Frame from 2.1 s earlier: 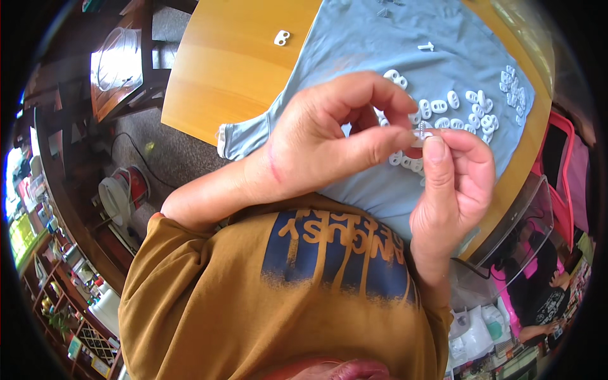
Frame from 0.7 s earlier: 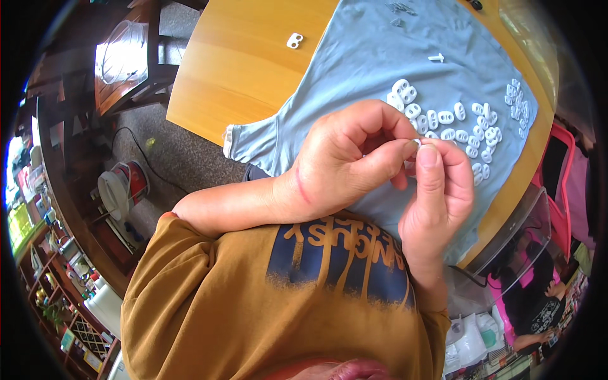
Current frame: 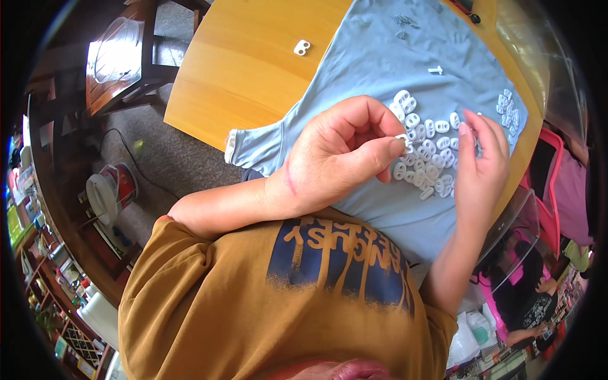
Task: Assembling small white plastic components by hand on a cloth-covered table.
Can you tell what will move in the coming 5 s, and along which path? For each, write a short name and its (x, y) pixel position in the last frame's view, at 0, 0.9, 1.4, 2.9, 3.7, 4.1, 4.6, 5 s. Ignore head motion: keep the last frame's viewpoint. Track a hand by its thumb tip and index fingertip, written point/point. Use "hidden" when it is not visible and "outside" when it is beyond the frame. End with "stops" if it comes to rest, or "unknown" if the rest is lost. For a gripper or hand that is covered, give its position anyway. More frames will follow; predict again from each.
white two-hole cord lock insert: (402, 142) (417, 159) (417, 158) (428, 157) (433, 177) (431, 182) (436, 155) hidden
white oval cord lock housing: hidden (443, 158) (448, 151) (437, 156) (440, 176) (436, 183) (444, 158) hidden
left hand: (399, 145)/(397, 138) (413, 161)/(410, 150) (412, 162)/(410, 151) (419, 161)/(430, 133) (412, 186)/(436, 162) (416, 192)/(435, 170) (424, 154)/(436, 146) unknown
right hand: (471, 127)/(474, 117) (459, 158)/(444, 143) (458, 158)/(443, 140) (427, 168)/(442, 135) (432, 186)/(445, 149) (431, 189)/(437, 161) (430, 167)/(460, 129) (441, 176)/(454, 153)

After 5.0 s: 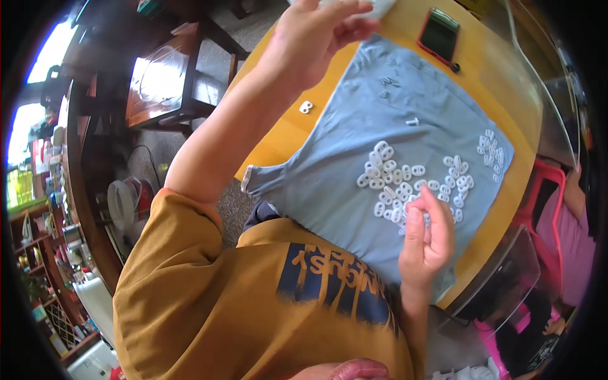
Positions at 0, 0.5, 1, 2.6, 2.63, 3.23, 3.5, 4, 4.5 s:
left hand: outside (446, 148)/(453, 141) (476, 146)/(477, 142) (355, 181)/(364, 172) (354, 182)/(363, 172) unknown
right hand: (413, 210)/(423, 189) (383, 214)/(391, 201) (374, 221)/(380, 207) (375, 129)/(389, 88) (376, 132)/(391, 91) (389, 134)/(403, 97) (375, 124)/(390, 82) (374, 132)/(380, 87) (378, 138)/(387, 82)

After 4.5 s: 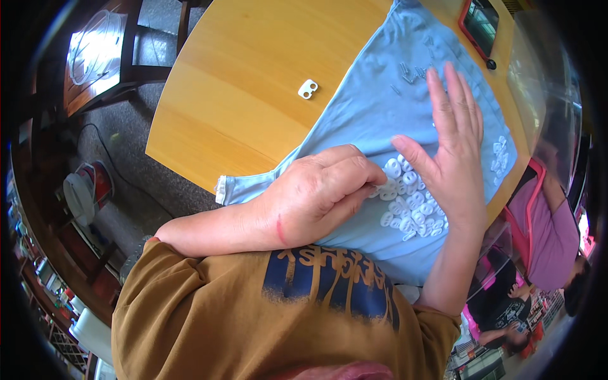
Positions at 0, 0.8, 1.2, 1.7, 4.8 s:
right hand: (400, 140)/(429, 74) (400, 125)/(425, 70) (389, 137)/(409, 77) (413, 133)/(440, 83) (416, 117)/(441, 78)

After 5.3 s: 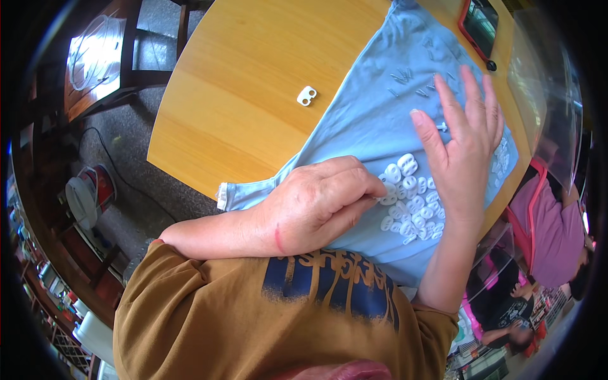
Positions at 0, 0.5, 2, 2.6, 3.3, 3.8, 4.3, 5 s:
white two-hole cord lock insert: hidden hidden hidden hidden (408, 218) (392, 283) (374, 314) (356, 333)
small metal spring: hidden hidden hidden hidden (447, 219) (405, 277) (386, 307) (364, 333)
right hand: (418, 115)/(442, 83) (420, 116)/(450, 79) (415, 129)/(434, 99) (430, 114)/(439, 106) (456, 221)/(446, 208) (417, 284)/(409, 271) (395, 316)/(393, 302) (367, 338)/(366, 334)

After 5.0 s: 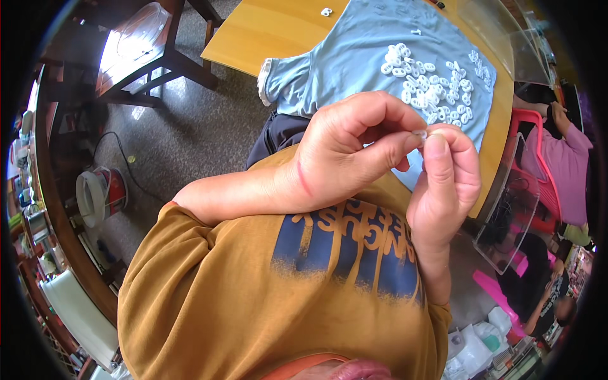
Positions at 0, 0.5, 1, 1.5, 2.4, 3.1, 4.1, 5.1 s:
white two-hole cord lock insert: (420, 136) (425, 143) (427, 149) (424, 148) (421, 150) (418, 144) (419, 156) (418, 152)
small metal spring: (428, 134) (432, 148) (433, 152) (431, 153) (424, 154) (428, 151) (425, 158) (422, 154)
left hand: (414, 144)/(421, 125) (416, 150)/(425, 130) (409, 155)/(423, 141) (412, 154)/(422, 136) (403, 154)/(418, 141) (409, 150)/(417, 133) (408, 150)/(420, 144) (407, 148)/(416, 140)
right hand: (436, 140)/(432, 140) (438, 153)/(438, 150) (434, 157)/(433, 155) (433, 159)/(436, 149) (424, 157)/(429, 153) (423, 161)/(430, 146) (423, 162)/(425, 157) (416, 154)/(425, 144)

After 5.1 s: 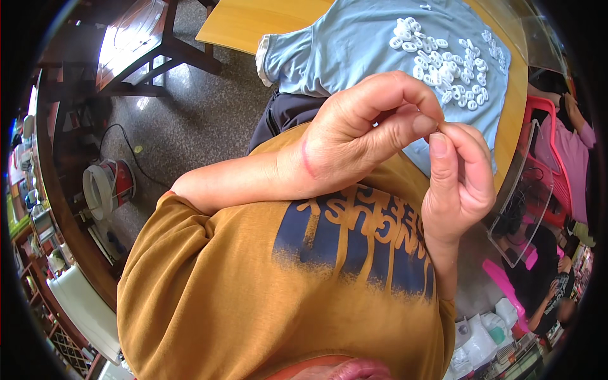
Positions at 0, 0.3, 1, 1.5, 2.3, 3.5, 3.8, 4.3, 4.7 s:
white two-hole cord lock insert: (435, 132) (435, 131) (433, 133) (403, 95) (412, 106) (440, 132) (438, 135) stops
small metal spring: (439, 136) (438, 134) (438, 136) (415, 99) (424, 105) (451, 127) (449, 130) stops
white oval cord lock housing: hidden hidden hidden hidden (451, 78) (462, 117) (460, 119) stops
left hand: (422, 128)/(432, 119) (423, 131)/(433, 118) (414, 142)/(433, 120) (402, 101)/(407, 90) (406, 107)/(412, 98) (436, 137)/(440, 108) (436, 142)/(439, 118) stops
right hand: (432, 136)/(442, 125) (434, 136)/(445, 125) (437, 139)/(437, 137) (453, 99)/(454, 89) (453, 81)/(455, 76) (480, 129)/(473, 111) (471, 132)/(475, 114) (462, 138)/(474, 120) (458, 136)/(472, 119)

